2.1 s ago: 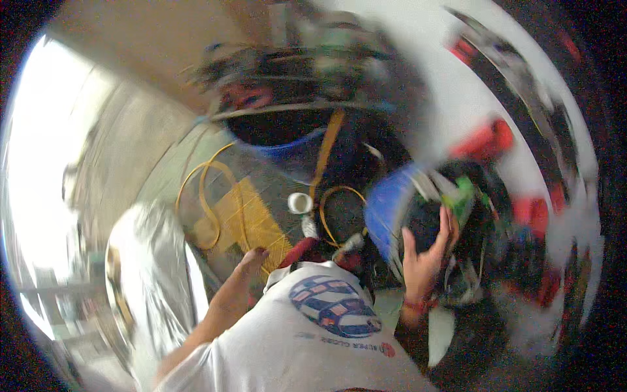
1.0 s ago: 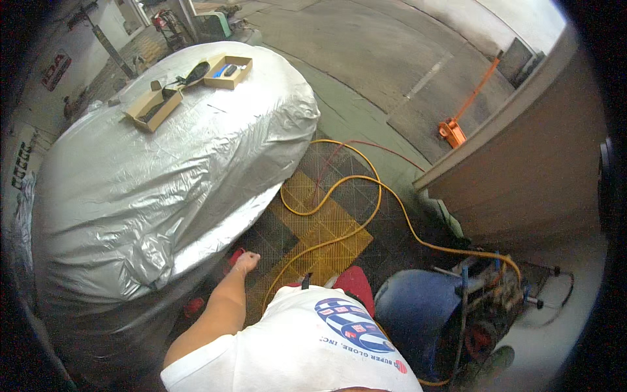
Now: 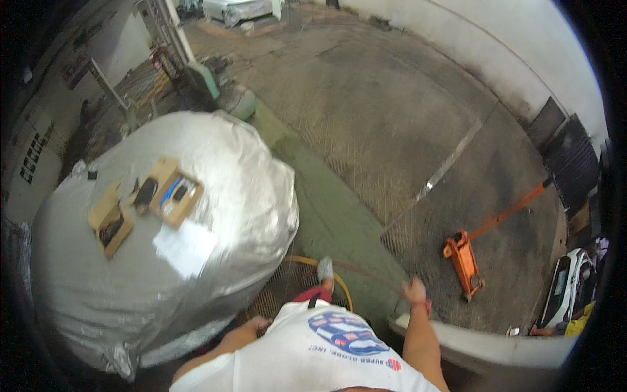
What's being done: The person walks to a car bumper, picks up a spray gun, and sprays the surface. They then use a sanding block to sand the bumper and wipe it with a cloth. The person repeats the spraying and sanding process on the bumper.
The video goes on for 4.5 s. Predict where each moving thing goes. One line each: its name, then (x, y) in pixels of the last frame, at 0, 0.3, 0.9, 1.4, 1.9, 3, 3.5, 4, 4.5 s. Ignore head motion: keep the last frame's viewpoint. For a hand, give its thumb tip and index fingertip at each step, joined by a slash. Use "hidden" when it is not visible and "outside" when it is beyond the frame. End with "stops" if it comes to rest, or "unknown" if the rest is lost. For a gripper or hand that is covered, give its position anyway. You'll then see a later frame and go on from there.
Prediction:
left hand: (271, 322)/(265, 324) (282, 236)/(276, 239) (318, 158)/(314, 165) (307, 114)/(304, 121) (303, 71)/(299, 77) (290, 38)/(289, 42) (303, 47)/(304, 51) (310, 51)/(308, 55) (311, 58)/(308, 64)
right hand: (394, 285)/(403, 279) (385, 299)/(388, 304) (409, 131)/(415, 132) (376, 102)/(381, 105) (371, 94)/(375, 97) (341, 45)/(343, 47) (310, 24)/(311, 25) (298, 41)/(295, 42) (306, 60)/(302, 62)

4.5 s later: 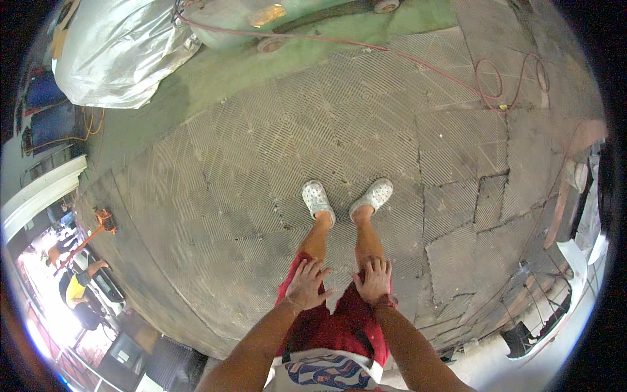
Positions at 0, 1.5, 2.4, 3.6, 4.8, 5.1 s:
metal spray gun with paint cup: (522, 266) (522, 266) (522, 266) (522, 266) (522, 266) (527, 250)
right hand: (355, 274)/(370, 260) (353, 278)/(363, 265) (407, 344)/(408, 340) (463, 335)/(455, 335) (515, 311)/(510, 313) (512, 310)/(507, 312)

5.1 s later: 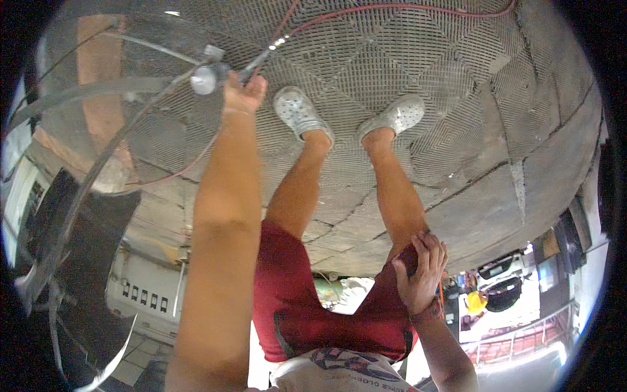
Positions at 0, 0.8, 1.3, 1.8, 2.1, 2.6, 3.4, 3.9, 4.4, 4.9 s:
metal spray gun with paint cup: (216, 77) (257, 196) hidden hidden hidden hidden hidden hidden hidden hidden
left hand: (224, 71)/(242, 74) (285, 204)/(281, 188) unknown
right hand: (393, 260)/(416, 237) (362, 312)/(381, 299) outside unknown

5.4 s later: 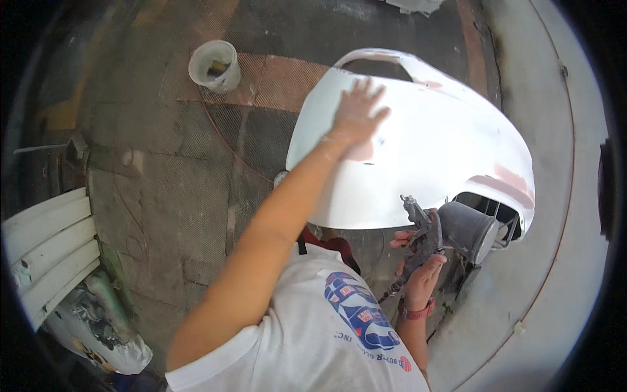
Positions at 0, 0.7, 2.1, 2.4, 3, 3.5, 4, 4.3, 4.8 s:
metal spray gun with paint cup: (448, 233) (421, 253) (352, 194) (333, 208) (318, 242) (306, 288) (303, 287) (308, 291) (315, 275)
left hand: (385, 108)/(377, 85) (364, 191)/(363, 158) (344, 84)/(350, 95) (330, 100)/(333, 108) (311, 153)/(313, 165) (280, 162)/(306, 174) (257, 215)/(257, 202) (199, 252)/(201, 242) (236, 255)/(242, 244)
right hand: (445, 257)/(430, 213) (413, 272)/(406, 238) (327, 183)/(330, 190) (301, 191)/(315, 207) (293, 239)/(303, 234) (285, 292)/(300, 272) (281, 291)/(294, 271) (286, 293)/(300, 275) (297, 274)/(314, 252)

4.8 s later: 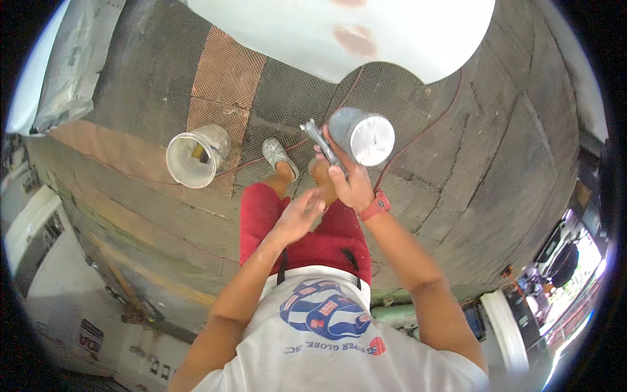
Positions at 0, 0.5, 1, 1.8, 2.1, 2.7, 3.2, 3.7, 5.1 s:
metal spray gun with paint cup: (351, 140) (329, 107) (320, 113) (288, 100) (289, 103) (310, 121) (312, 120) (308, 119) (306, 121)
left hand: (321, 206)/(319, 194) (309, 139)/(319, 139) (292, 80)/(317, 78) (209, 67)/(239, 50) (217, 72)/(245, 54) (285, 84)/(317, 82) (267, 81)/(302, 77) (251, 81)/(284, 71) (248, 84)/(279, 72)
right hand: (329, 166)/(327, 130) (310, 117)/(312, 101) (305, 121)/(312, 107) (271, 111)/(275, 96) (275, 113)/(280, 98) (308, 123)/(313, 112) (306, 122)/(311, 111) (302, 122)/(307, 110) (300, 124)/(305, 111)

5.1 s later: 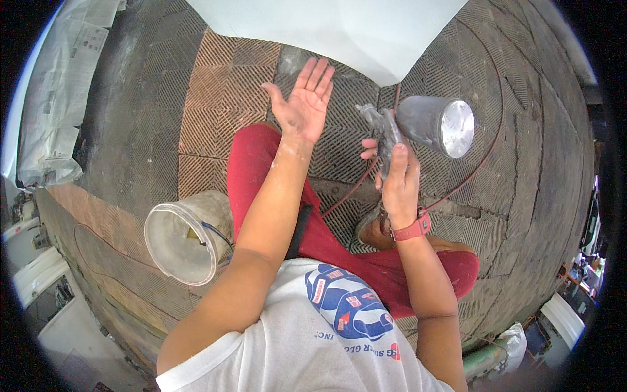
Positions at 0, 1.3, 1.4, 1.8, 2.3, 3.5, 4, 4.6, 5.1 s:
metal spray gun with paint cup: (419, 128) (382, 160) (383, 158) (376, 155) (382, 149) (370, 154) stops
dark piece of sandpaper: hidden hidden hidden hidden (227, 233) (147, 238) (241, 70) (371, 89) (293, 62)
left hand: (257, 82)/(313, 60) (145, 165)/(166, 138) (132, 194)/(145, 176) (198, 232)/(199, 233) (230, 238)/(231, 237) (141, 239)/(142, 235) (240, 72)/(239, 65) (379, 88)/(378, 82) (291, 54)/(289, 48)
right hand: (401, 140)/(389, 118) (376, 183)/(381, 166) (376, 182)/(380, 166) (384, 175)/(386, 161) (398, 166)/(404, 150) (403, 151)/(409, 135) (415, 75)/(430, 64) (407, 69)/(407, 63) (405, 70)/(409, 57)

